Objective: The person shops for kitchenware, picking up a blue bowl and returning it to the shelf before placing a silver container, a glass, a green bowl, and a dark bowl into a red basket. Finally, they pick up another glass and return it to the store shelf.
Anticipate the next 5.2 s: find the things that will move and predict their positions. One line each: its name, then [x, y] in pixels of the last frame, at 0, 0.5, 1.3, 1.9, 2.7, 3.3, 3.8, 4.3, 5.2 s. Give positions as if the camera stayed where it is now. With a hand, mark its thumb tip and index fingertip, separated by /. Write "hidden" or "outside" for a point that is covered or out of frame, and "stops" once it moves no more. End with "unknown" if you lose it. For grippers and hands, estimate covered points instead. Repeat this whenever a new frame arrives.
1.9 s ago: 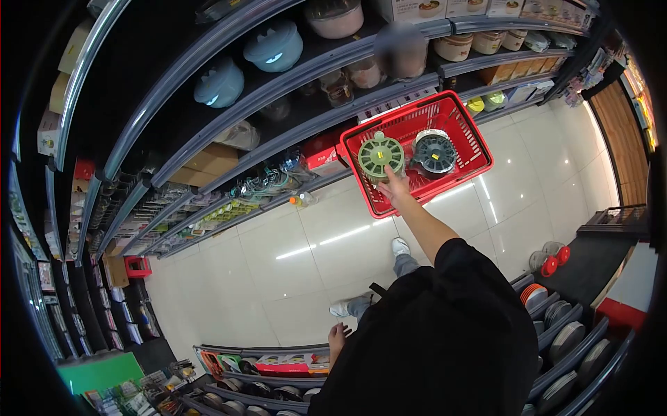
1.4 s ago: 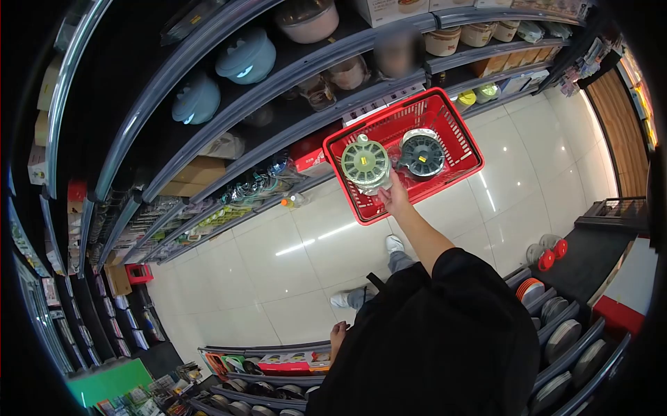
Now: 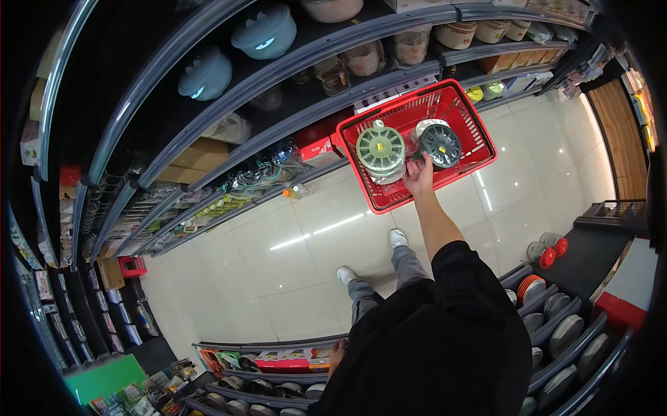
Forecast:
dark plastic-wrapped bowl with slotted lid: [439, 146] [384, 199] [264, 301] [190, 233] [122, 175] [132, 166] stops
left hand: [345, 340]/[344, 340] [293, 313]/[297, 311] [246, 325]/[258, 330] [187, 267]/[200, 271] [118, 197]/[126, 197] [116, 174]/[121, 175] [116, 174]/[122, 175] [117, 182]/[125, 183] [250, 200]/[257, 214]
right hand: [425, 152]/[415, 155] [395, 235]/[381, 232] [279, 289]/[281, 293] [312, 225]/[315, 230] [266, 226]/[274, 225] [259, 229]/[265, 228] [256, 224]/[260, 222] [262, 217]/[270, 215] [352, 149]/[377, 116]

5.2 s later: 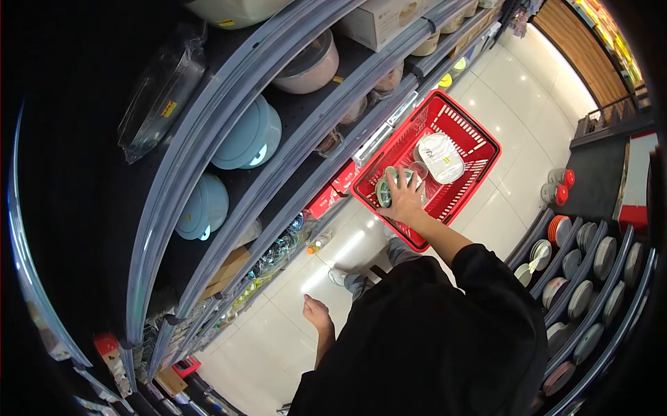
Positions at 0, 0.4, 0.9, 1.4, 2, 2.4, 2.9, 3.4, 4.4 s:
light green bowl with slotted lid: [394, 188] [395, 189] [371, 213] [294, 289] [223, 320] [177, 282] [173, 278] [170, 272] [170, 272]
left hand: [305, 296]/[318, 305] [311, 288]/[326, 298] [354, 276]/[351, 275] [291, 320]/[288, 316] [211, 338]/[217, 341] [175, 310]/[179, 312] [173, 296]/[175, 299] [184, 298]/[191, 291] [342, 307]/[348, 306]
right hand: [382, 212]/[392, 170] [386, 210]/[396, 168] [381, 209]/[394, 197] [288, 283]/[297, 278] [265, 304]/[272, 301] [297, 305]/[294, 309] [301, 301]/[298, 304] [319, 278]/[317, 282] [396, 188]/[418, 173]

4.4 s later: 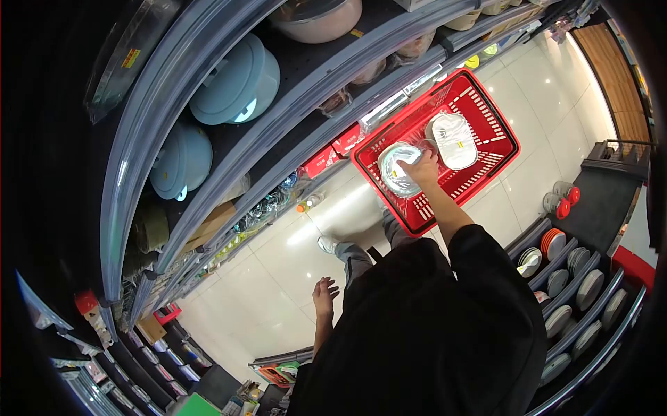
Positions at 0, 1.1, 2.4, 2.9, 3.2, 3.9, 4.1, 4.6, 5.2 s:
round glass container with teal lid: [402, 168] [405, 172] [399, 342] [480, 357] [494, 353] hidden hidden hidden hidden
left hand: [322, 280]/[329, 279] [337, 285]/[343, 284] [392, 368]/[392, 352] [459, 374]/[458, 357] [474, 381]/[475, 356] [520, 214]/[515, 217] [527, 171]/[522, 176] [534, 150]/[530, 156] [535, 181]/[532, 186]
right hand: [401, 164]/[428, 152] [413, 160]/[425, 151] [439, 363]/[398, 351] [522, 361]/[495, 368] [536, 354]/[536, 354] unknown

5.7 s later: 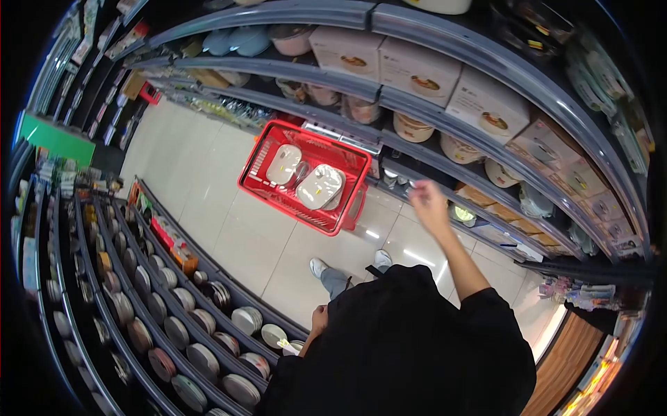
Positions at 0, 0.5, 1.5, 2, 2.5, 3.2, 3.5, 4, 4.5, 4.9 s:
rectangular steel container with beige lid: [320, 186] [320, 186] [320, 186] [320, 186] [319, 185] [331, 191] [317, 177] [191, 162] [153, 159] [154, 140]
left hand: [327, 304]/[328, 307] [312, 317]/[315, 319] [266, 289]/[270, 291] [248, 292]/[253, 294] [243, 303]/[247, 305] [205, 217]/[209, 220] [204, 196]/[210, 199] [164, 158]/[169, 153] [140, 166]/[146, 166] [145, 151]/[150, 153]
right hand: [412, 195]/[417, 187] [306, 249]/[308, 243] [102, 380]/[108, 373] [122, 235]/[126, 222] [304, 194]/[325, 194] [330, 202]/[334, 202] [311, 191]/[314, 190] [190, 161]/[193, 161] [148, 151]/[155, 142] [148, 141]/[151, 126]

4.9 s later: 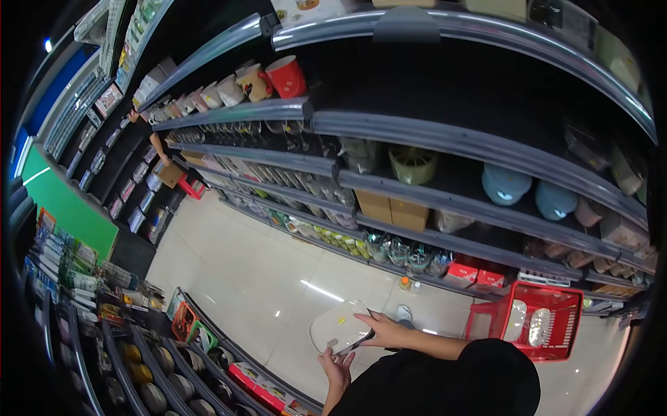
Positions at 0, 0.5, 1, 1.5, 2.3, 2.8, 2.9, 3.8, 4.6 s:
rectangular steel container with beige lid: [341, 328] [367, 212] [379, 83] [354, 84] [353, 91] stops
left hand: [328, 349]/[327, 346] [326, 260]/[329, 251] [321, 278]/[323, 288] [299, 258]/[301, 264] [319, 264]/[319, 269] [364, 305]/[361, 306] [379, 321]/[375, 322] [528, 339]/[527, 333] [536, 324]/[529, 325]
right hand: [362, 345]/[356, 314] [396, 216]/[395, 184] [386, 111]/[396, 78] [353, 101]/[371, 76] [385, 184]/[389, 183] [410, 392]/[408, 393] [410, 411]/[407, 411] outside [521, 413]/[517, 412]

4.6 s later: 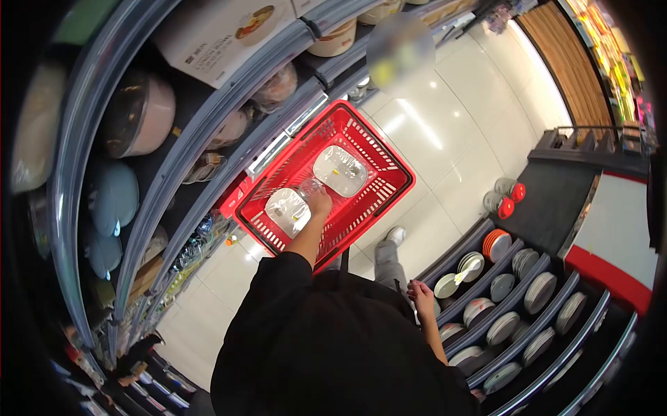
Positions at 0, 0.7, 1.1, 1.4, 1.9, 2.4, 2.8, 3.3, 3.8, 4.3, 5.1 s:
clear wine glass: [311, 191] [341, 215] [399, 248] [360, 295] [285, 390] outside [275, 414] [188, 386] [169, 376] [126, 360] [99, 349]
left hand: [324, 188]/[321, 191] [334, 221]/[340, 222] [384, 259]/[389, 259] [371, 310]/[333, 306] [302, 382]/[294, 374] outside [287, 399]/[284, 402] [202, 381]/[192, 381] [176, 367]/[174, 366] [131, 359]/[129, 358] [103, 348]/[101, 346]
right hand: [415, 282]/[411, 281] [474, 186]/[468, 182] [439, 220]/[422, 206] [399, 293]/[401, 274] [329, 386]/[320, 387] [311, 412]/outside outside [192, 389]/[179, 384] [173, 381]/[161, 377] [152, 367]/[147, 362] [151, 359]/[149, 355]

